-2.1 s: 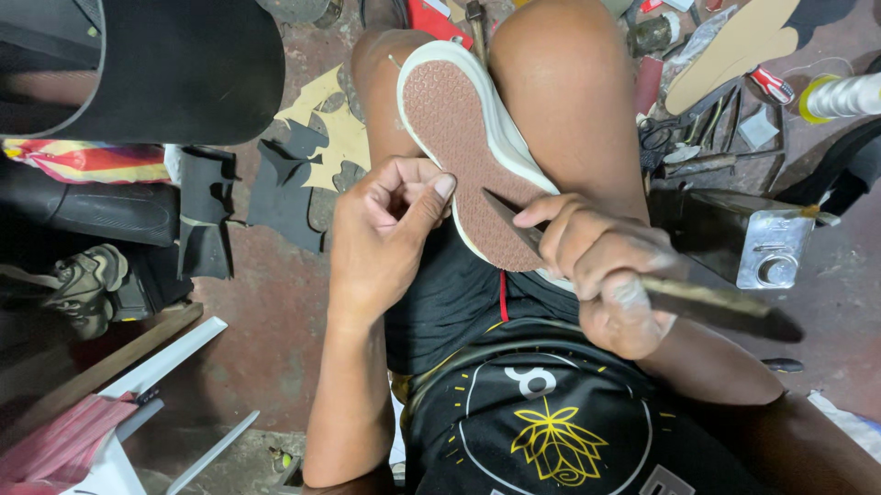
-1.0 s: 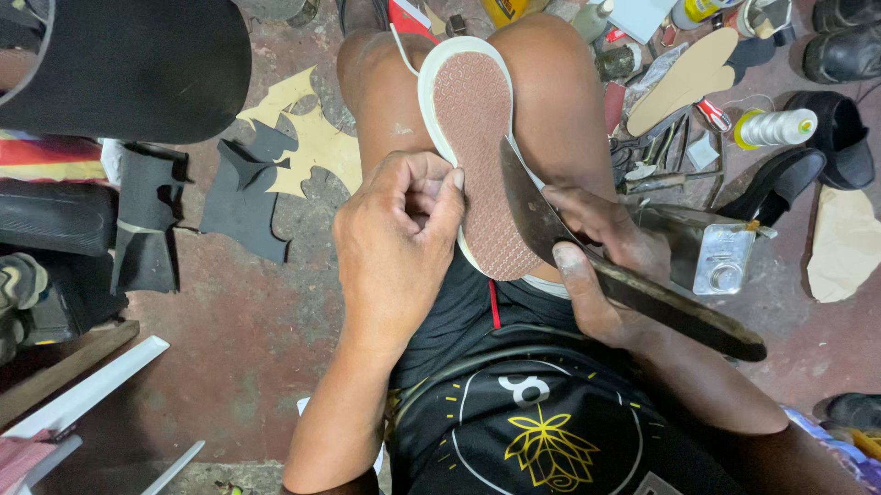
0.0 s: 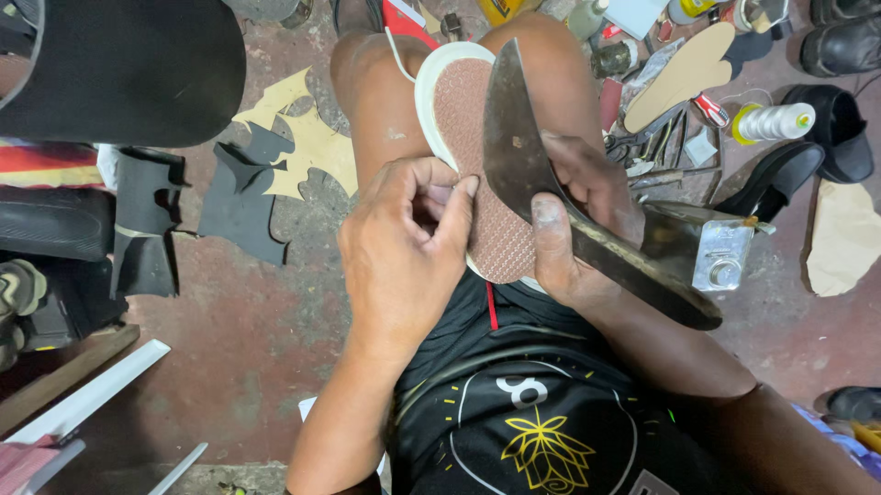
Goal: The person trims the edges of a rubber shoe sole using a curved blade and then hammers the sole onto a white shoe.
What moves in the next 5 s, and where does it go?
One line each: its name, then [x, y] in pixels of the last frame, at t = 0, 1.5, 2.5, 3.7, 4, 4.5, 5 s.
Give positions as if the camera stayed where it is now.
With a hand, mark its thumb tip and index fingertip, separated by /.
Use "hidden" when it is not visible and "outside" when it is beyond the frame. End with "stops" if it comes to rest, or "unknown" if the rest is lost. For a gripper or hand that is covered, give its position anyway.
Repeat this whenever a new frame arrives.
large curved steel blade: [575, 231] [529, 238] [658, 230] [611, 243] [616, 237] [641, 242] [622, 238]
left hand: [469, 179]/[447, 179] [457, 187]/[451, 187] [458, 186]/[442, 190] [451, 194]/[441, 207] [452, 196]/[442, 209] [455, 197]/[447, 209] [457, 199]/[449, 210]
right hand: [543, 201]/[558, 142] [488, 198]/[503, 155] [634, 194]/[607, 127] [554, 236]/[546, 257] [554, 241]/[550, 259] [606, 234]/[575, 266] [577, 254]/[551, 247]

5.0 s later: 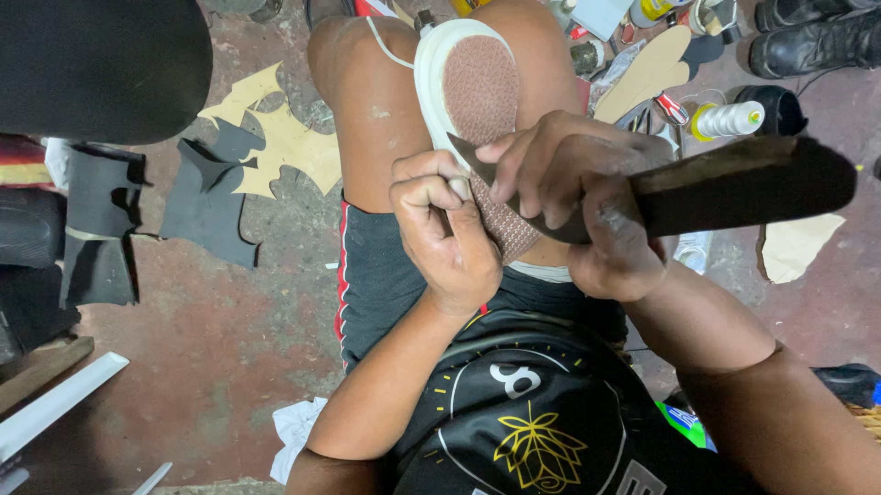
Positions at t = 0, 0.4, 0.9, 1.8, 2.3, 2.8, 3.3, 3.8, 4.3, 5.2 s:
white shoe with brown rubber sole: [479, 138] [484, 137] [484, 141] [492, 124] [489, 136] [481, 133] [484, 134] [485, 132] [487, 130] [494, 131]
large curved steel blade: [641, 201] [667, 210] [704, 176] [643, 202] [673, 209] [630, 202] [645, 196] [636, 214] [632, 215] [647, 204]
left hand: [460, 183]/[452, 195] [464, 183]/[458, 196] [451, 172]/[439, 158] [472, 150]/[460, 156] [462, 173]/[438, 163] [459, 174]/[432, 186] [454, 177]/[425, 185] [455, 174]/[426, 181] [452, 171]/[425, 182] [404, 164]/[382, 166]
right hand: [606, 213]/[565, 220] [618, 219]/[587, 233] [769, 134]/[639, 198] [637, 180]/[583, 197] [674, 188]/[591, 222] [603, 185]/[560, 220] [629, 170]/[580, 219] [617, 183]/[572, 228] [593, 183]/[560, 227] [655, 181]/[583, 222]

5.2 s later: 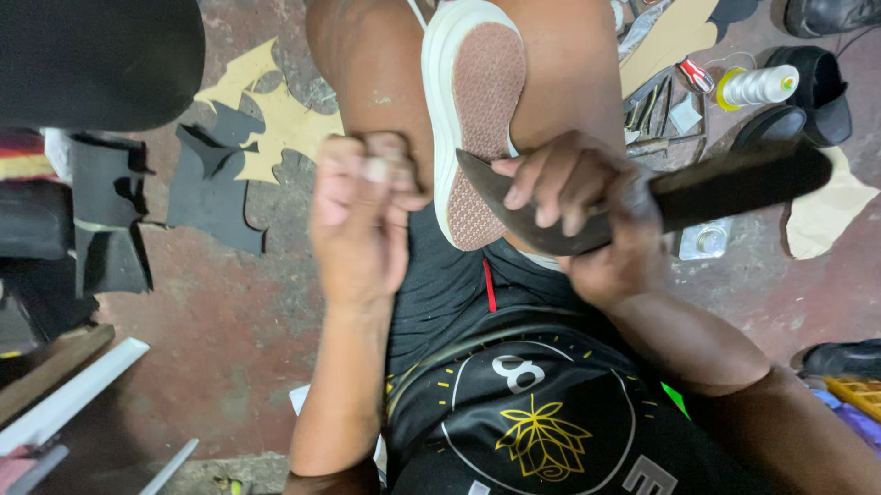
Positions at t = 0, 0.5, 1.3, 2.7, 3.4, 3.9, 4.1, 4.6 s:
white shoe with brown rubber sole: [474, 124] [473, 121] [477, 89] [453, 70] [457, 68] [458, 62] stops
large curved steel blade: [636, 206] [673, 200] [718, 247] [637, 227] [635, 217] [623, 230] [595, 258] [583, 254]
left hand: [379, 166]/[357, 169] [433, 47]/outside outside outside outside outside outside outside
right hand: [642, 184]/[570, 224] [685, 173]/[602, 217] [755, 278]/[631, 243] [630, 215]/[573, 224] [633, 198]/[573, 211] [598, 219]/[562, 223] [565, 250]/[540, 237] [563, 242]/[535, 231]

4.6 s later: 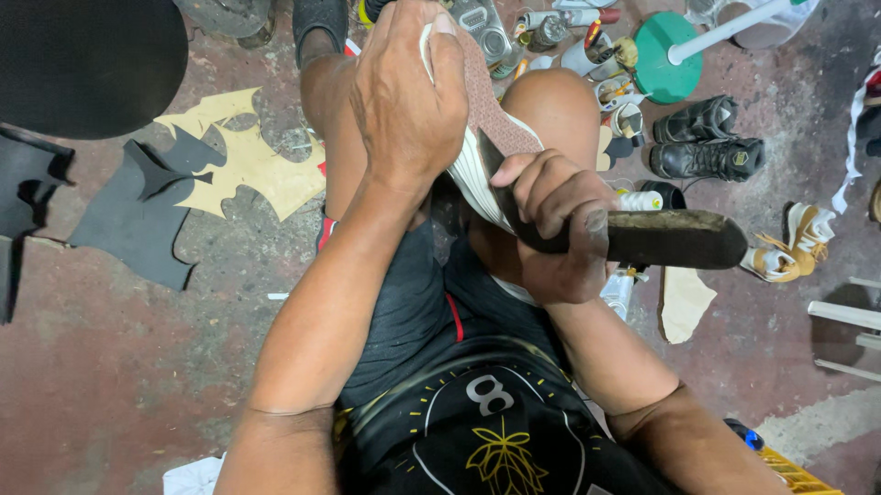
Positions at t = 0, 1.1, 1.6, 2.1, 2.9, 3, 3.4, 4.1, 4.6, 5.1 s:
large curved steel blade: [595, 237] [607, 239] [587, 255] [604, 238] [599, 234] [607, 225] [620, 222] [609, 261] [599, 256] [600, 233]
left hand: [443, 26]/[438, 11] [441, 30]/[436, 3] [440, 31]/[435, 5] [442, 31]/[436, 13] [438, 26]/[436, 13] [442, 26]/[439, 21] [463, 16]/[446, 30] [449, 19]/[437, 35] [436, 23]/[434, 11] [434, 25]/[432, 12]
right hand: [592, 217]/[551, 231] [608, 219]/[564, 237] [574, 239]/[543, 255] [592, 215]/[553, 242] [594, 218]/[553, 229] [603, 201]/[561, 226] [610, 195]/[568, 229] [603, 236]/[566, 257] [591, 239]/[552, 247] [593, 219]/[553, 227]

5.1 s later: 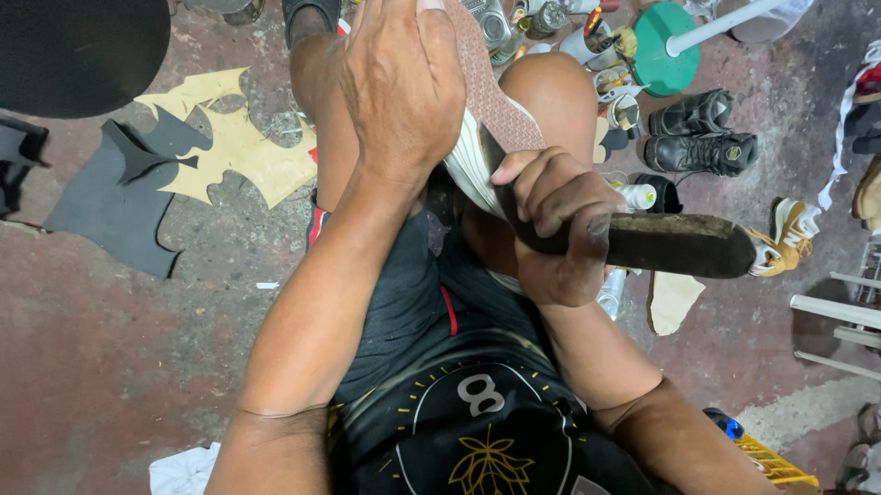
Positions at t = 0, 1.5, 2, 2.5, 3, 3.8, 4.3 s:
white shoe with brown rubber sole: [482, 104] [448, 154] [458, 151] stops
large curved steel blade: [597, 239] [635, 234] [644, 239] [622, 277] [624, 279] [612, 287] [617, 284]
left hand: [427, 11]/outside [397, 154]/[377, 165] [449, 193]/[437, 189] [445, 193]/[436, 204] [442, 192]/[438, 194] [448, 190]/[434, 197] [440, 200]/[414, 194]
right hand: [591, 226]/[549, 230] [667, 218]/[598, 248] [659, 218]/[602, 249] [607, 267]/[571, 264] [619, 273]/[571, 270] [594, 266]/[559, 269] [602, 269]/[561, 269]

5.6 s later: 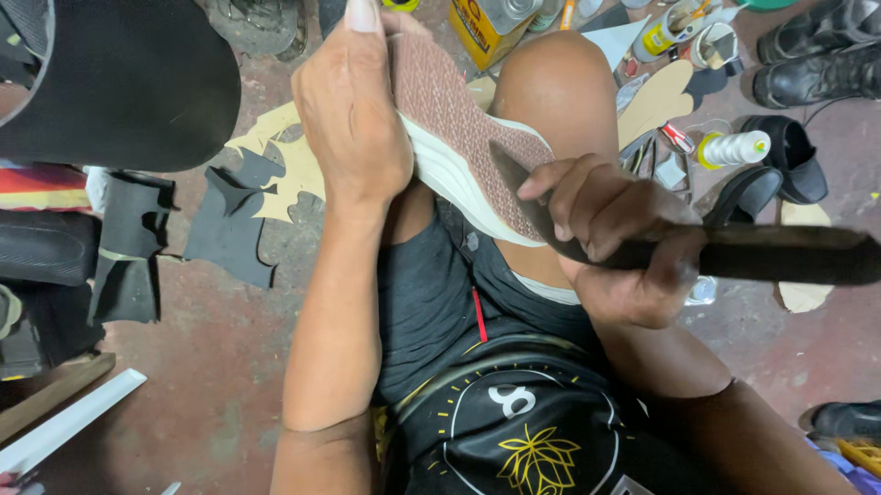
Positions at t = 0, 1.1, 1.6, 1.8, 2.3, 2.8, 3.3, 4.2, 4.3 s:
white shoe with brown rubber sole: [461, 138] [463, 151] [459, 149] [456, 149] [448, 151] [444, 145] [448, 148] [464, 152] [465, 145]
large curved steel blade: [672, 253] [648, 263] [602, 293] [601, 288] [604, 262] [602, 260] [605, 269] [665, 223] [669, 226]
left hand: [362, 27]/[412, 41] [351, 56]/[404, 64] [340, 69]/[397, 69] [339, 67]/[397, 81] [331, 62]/[388, 76] [325, 68]/[387, 74] [326, 56]/[381, 76] [354, 46]/[368, 37] [341, 79]/[334, 95]
right hand: [706, 248]/[604, 250] [631, 254]/[583, 283] [574, 288]/[552, 289] [586, 282]/[547, 282] [579, 251]/[570, 292] [579, 264]/[549, 269] [584, 259]/[563, 285] [686, 199]/[617, 247] [680, 207]/[614, 246]

